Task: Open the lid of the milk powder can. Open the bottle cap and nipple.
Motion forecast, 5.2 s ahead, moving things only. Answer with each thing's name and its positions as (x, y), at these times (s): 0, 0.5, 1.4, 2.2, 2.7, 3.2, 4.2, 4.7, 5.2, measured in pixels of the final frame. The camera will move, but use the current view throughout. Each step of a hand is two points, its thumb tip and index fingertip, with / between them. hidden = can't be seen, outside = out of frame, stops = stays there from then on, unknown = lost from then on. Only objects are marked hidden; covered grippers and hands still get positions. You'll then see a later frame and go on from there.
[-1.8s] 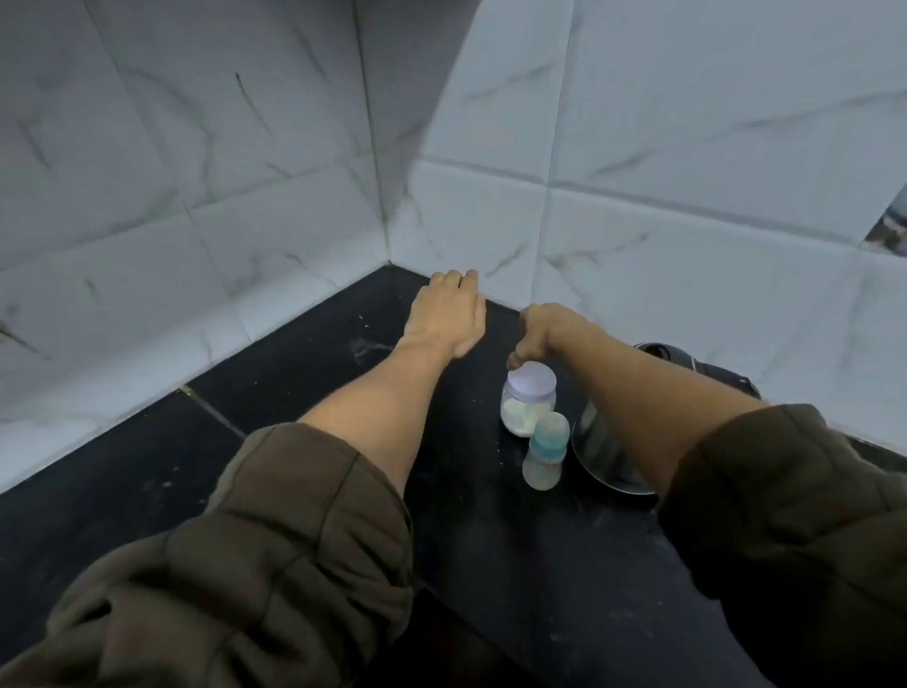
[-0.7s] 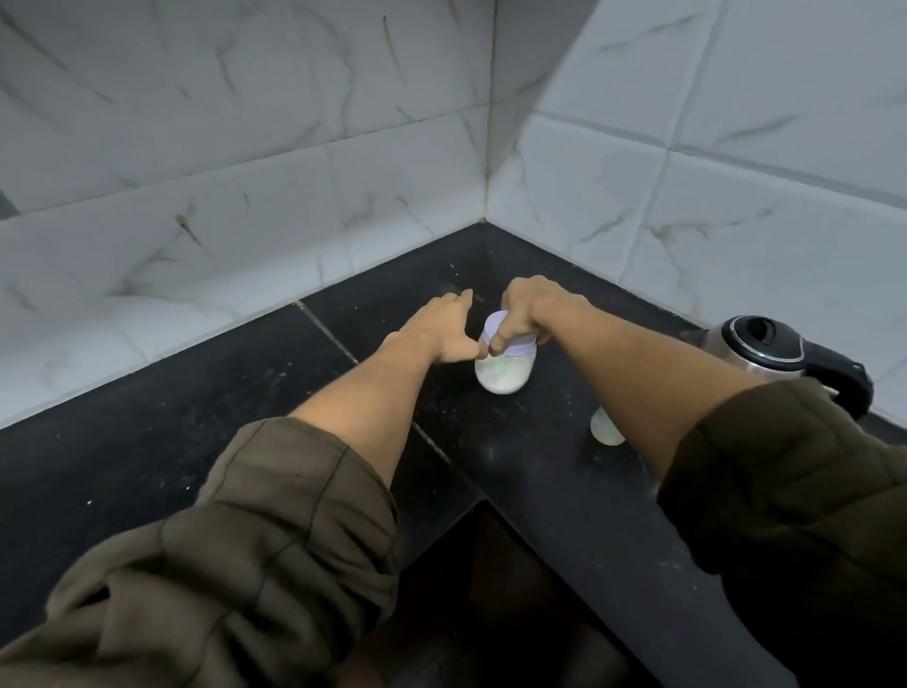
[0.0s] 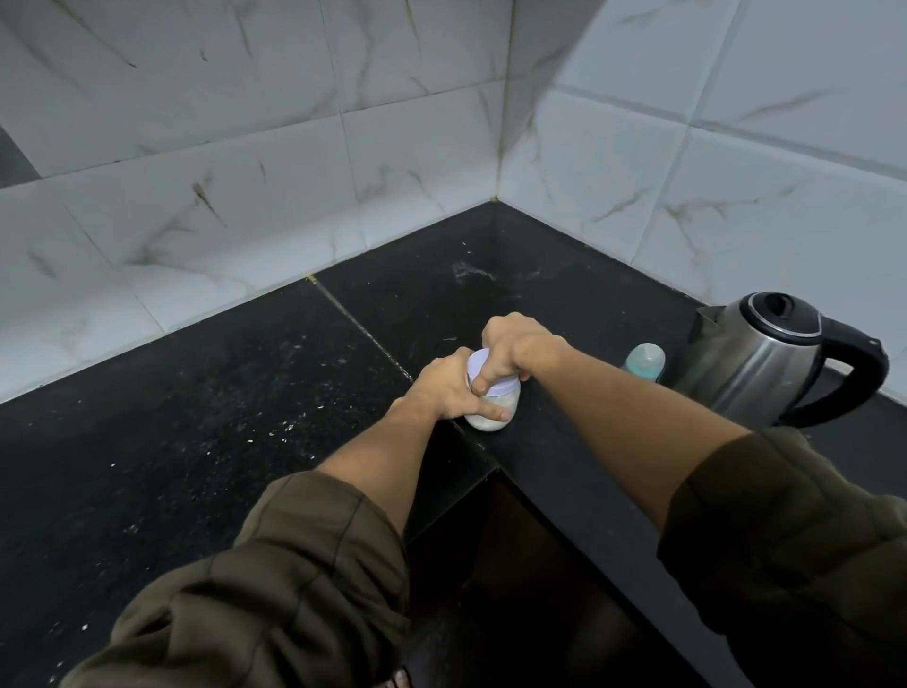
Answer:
clear milk powder jar: (492, 404) (491, 402) (492, 402) (493, 400) (495, 400) (492, 386) (501, 387) stops
lavender jar lid: (490, 370) (486, 371) (488, 370) (492, 369) (494, 369) (464, 311) (447, 367) stops
left hand: (506, 416)/(477, 373) (505, 417)/(483, 375) (504, 422)/(482, 382) (496, 423)/(479, 396) (496, 423)/(478, 394) (497, 428)/(479, 377) (425, 324)/(436, 319) (563, 323)/(578, 306) (635, 392)/(611, 346)
right hand: (480, 393)/(494, 362) (494, 400)/(481, 365) (492, 393)/(473, 340) (474, 387)/(500, 354) (478, 387)/(494, 356) (464, 326)/(477, 307) (499, 336)/(509, 324) (633, 354)/(636, 327) (634, 377)/(638, 361)

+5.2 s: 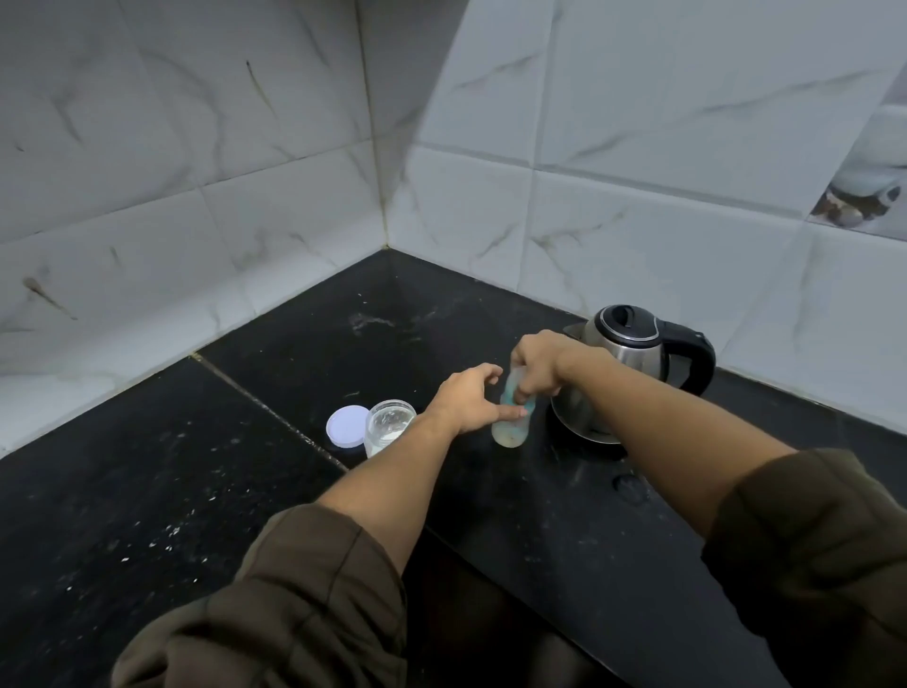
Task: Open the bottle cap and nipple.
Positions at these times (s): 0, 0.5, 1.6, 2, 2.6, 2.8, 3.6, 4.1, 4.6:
clear baby bottle: (512, 424) (502, 413) (523, 416) (524, 427) (496, 415) (495, 417) (486, 436) stops
clear dome bottle cap: (520, 380) (517, 362) (594, 480) (593, 500) stops
bottle nipple with blue ring: (517, 396) (510, 381) (530, 374) (531, 384) (499, 370) (493, 374) (487, 400) stops
left hand: (524, 415)/(500, 375) (530, 399)/(516, 384) (548, 394)/(528, 377) (548, 406)/(530, 385) (528, 401)/(510, 387) (526, 408)/(500, 396) (511, 429)/(488, 406) stops
right hand: (521, 401)/(523, 385) (509, 376)/(527, 369) (608, 485)/(610, 464) (599, 513)/(604, 480) (488, 390)/(522, 386) (488, 389)/(515, 382) (486, 409)/(503, 392) (496, 406)/(495, 389) (501, 404)/(499, 388)

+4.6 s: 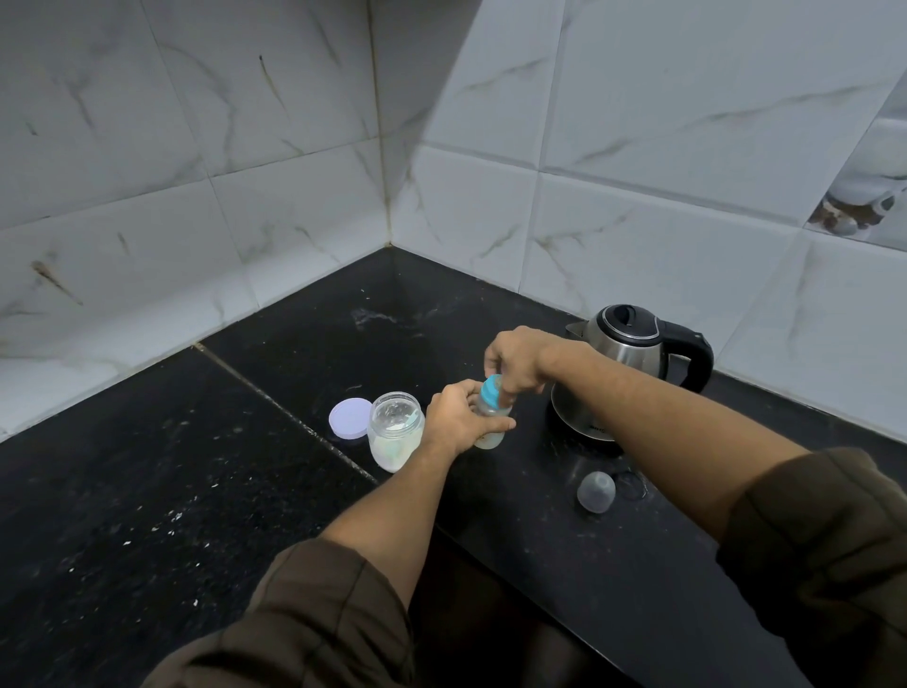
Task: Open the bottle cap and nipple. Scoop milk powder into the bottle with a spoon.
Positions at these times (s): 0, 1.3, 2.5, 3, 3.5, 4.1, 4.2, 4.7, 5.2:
clear milk powder jar: (395, 434) (395, 434) (395, 437) (398, 428) (373, 374) (387, 363) (389, 362) (400, 355) (403, 356)
bottle nipple with blue ring: (492, 390) (550, 463) hidden hidden (552, 464) stops
small pale green scoop: (405, 422) (405, 422) hidden hidden (383, 365) (397, 353) (398, 350) (413, 345) (415, 343)
left hand: (513, 426)/(490, 397) (509, 446)/(480, 413) (404, 458)/(379, 393) (410, 459)/(396, 411) (406, 403)/(374, 354) (413, 395)/(377, 347) (416, 393)/(378, 348) (431, 379)/(388, 345) (432, 380)/(391, 346)
right hand: (504, 398)/(502, 383) (551, 479)/(556, 443) (397, 405)/(406, 416) (416, 416)/(419, 412) (398, 359)/(402, 356) (417, 344)/(424, 353) (417, 337)/(423, 345) (431, 338)/(435, 341) (435, 336)/(440, 343)

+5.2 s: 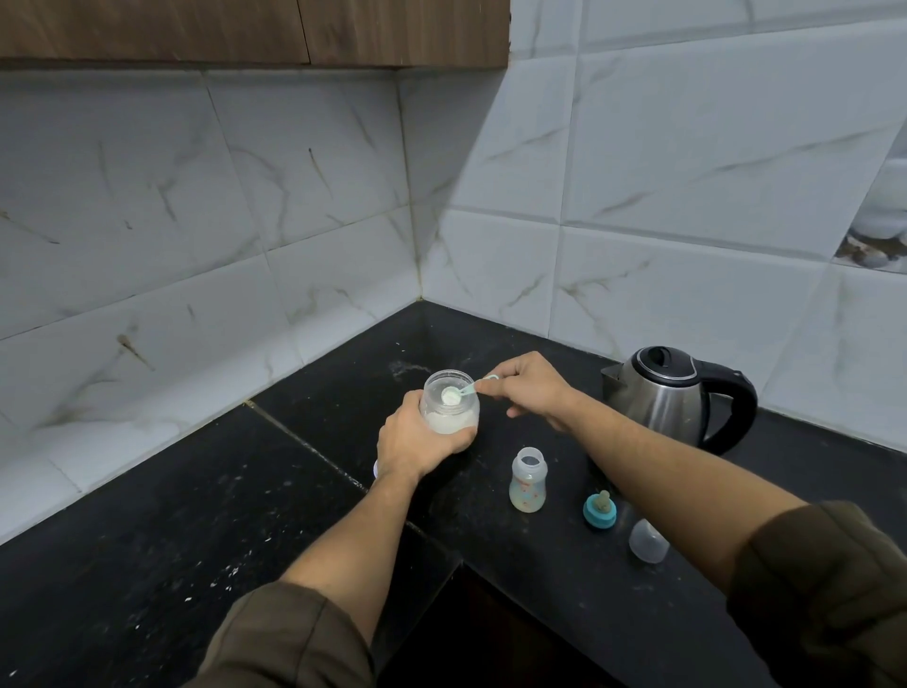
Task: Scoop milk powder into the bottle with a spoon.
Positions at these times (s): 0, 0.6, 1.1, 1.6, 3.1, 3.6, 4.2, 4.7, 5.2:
clear milk powder jar: (451, 406) (449, 465) (439, 478) stops
clear baby bottle: (527, 481) (527, 481) (527, 481) (527, 481) (539, 447) (537, 435) (531, 454) (530, 476) (527, 468)
small pale green scoop: (458, 393) (477, 403) (489, 401) (522, 377) (552, 416) (551, 402) (550, 387) (545, 401) (539, 342)
left hand: (475, 428)/(434, 396) (471, 488)/(435, 453) (462, 501)/(415, 457) (529, 444)/(461, 380) (556, 453)/(537, 421) (552, 443)/(537, 413) (546, 468)/(528, 440) (543, 494)/(524, 460) (496, 417)/(497, 376)
right hand: (476, 385)/(480, 392) (497, 398)/(498, 404) (510, 397)/(511, 404) (545, 377)/(544, 385) (571, 419)/(568, 418) (574, 412)/(571, 406) (570, 390)/(569, 393) (565, 395)/(565, 401) (560, 337)/(563, 352)

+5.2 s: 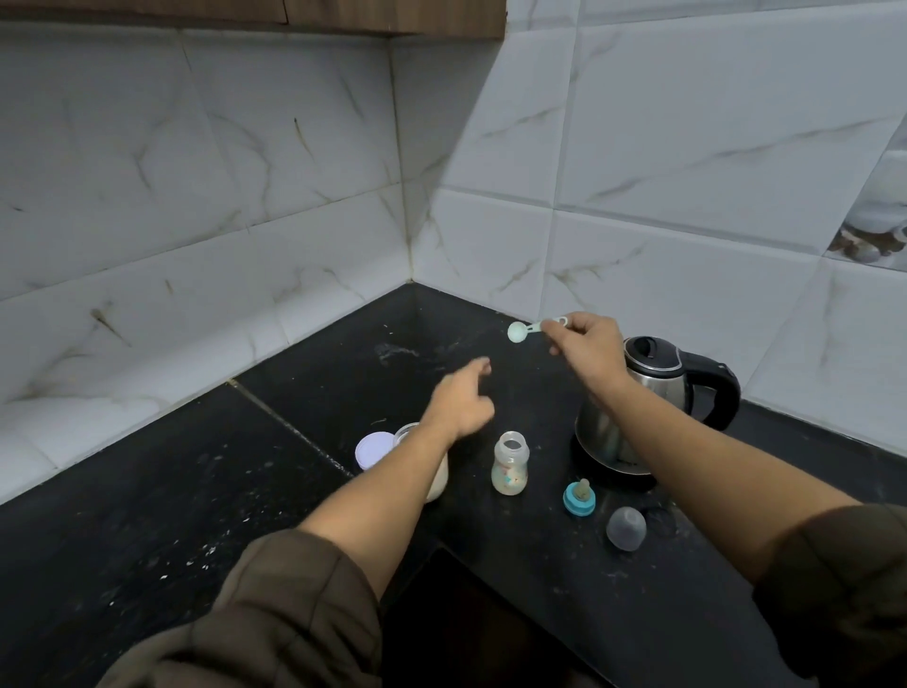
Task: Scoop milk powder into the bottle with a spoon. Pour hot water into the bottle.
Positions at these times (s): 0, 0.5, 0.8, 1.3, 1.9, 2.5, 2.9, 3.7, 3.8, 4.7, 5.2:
clear baby bottle: (510, 464) (510, 464) (510, 464) (510, 464) (510, 464) (510, 464) (510, 464) (521, 464) (520, 465) (513, 368) (509, 367)
small pale green scoop: (524, 329) (427, 423) (420, 445) (420, 445) (420, 445) (420, 445) (420, 445) (420, 445) (420, 445) hidden hidden
steel electric kettle: (633, 406) (633, 406) (633, 406) (633, 406) (633, 406) (637, 405) (641, 406) (623, 372) (619, 368) (608, 374) (606, 376)
left hand: (478, 403)/(481, 362) (363, 378)/(366, 359) (372, 379)/(375, 359) (496, 360)/(500, 340) (604, 375)/(590, 386) (588, 371)/(584, 378) (595, 377)/(582, 373) (526, 483)/(514, 441) (523, 483)/(513, 446) (527, 379)/(510, 347) (522, 380)/(512, 347)
right hand: (545, 325)/(547, 339) (425, 409)/(437, 417) (415, 425)/(428, 429) (569, 336)/(565, 344) (689, 362)/(708, 376) (695, 343)/(693, 393) (692, 342)/(701, 397) (690, 315)/(710, 363) (685, 309)/(705, 357) (646, 295)/(680, 332) (630, 295)/(664, 326)

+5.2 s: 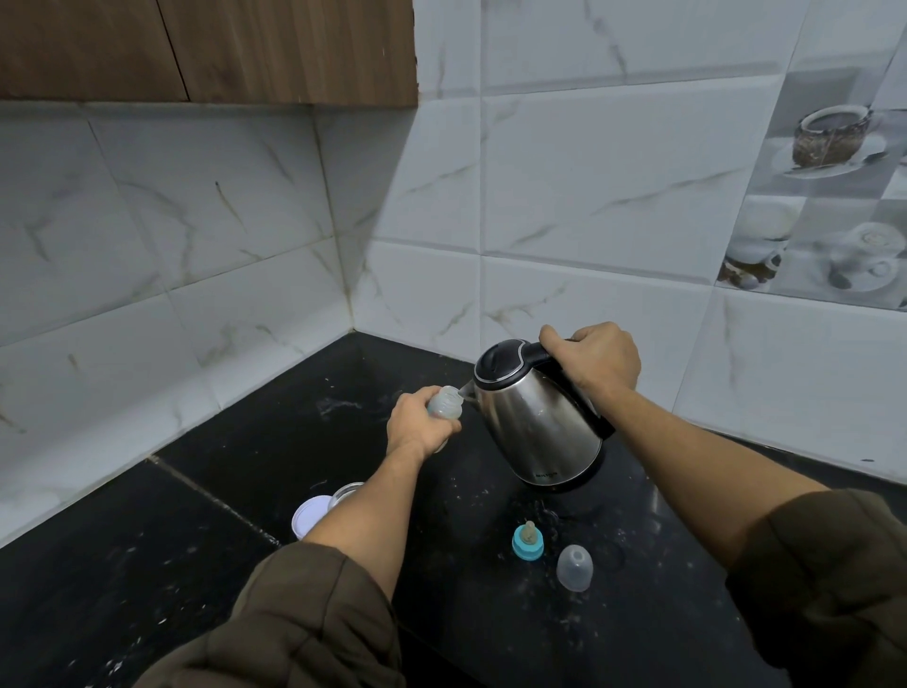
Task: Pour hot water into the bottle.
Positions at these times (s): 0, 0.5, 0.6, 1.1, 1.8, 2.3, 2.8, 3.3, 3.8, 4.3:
left hand: (458, 426)/(447, 393) (463, 430)/(455, 397) (463, 431)/(456, 398) (465, 432)/(459, 398) (470, 432)/(460, 397) stops

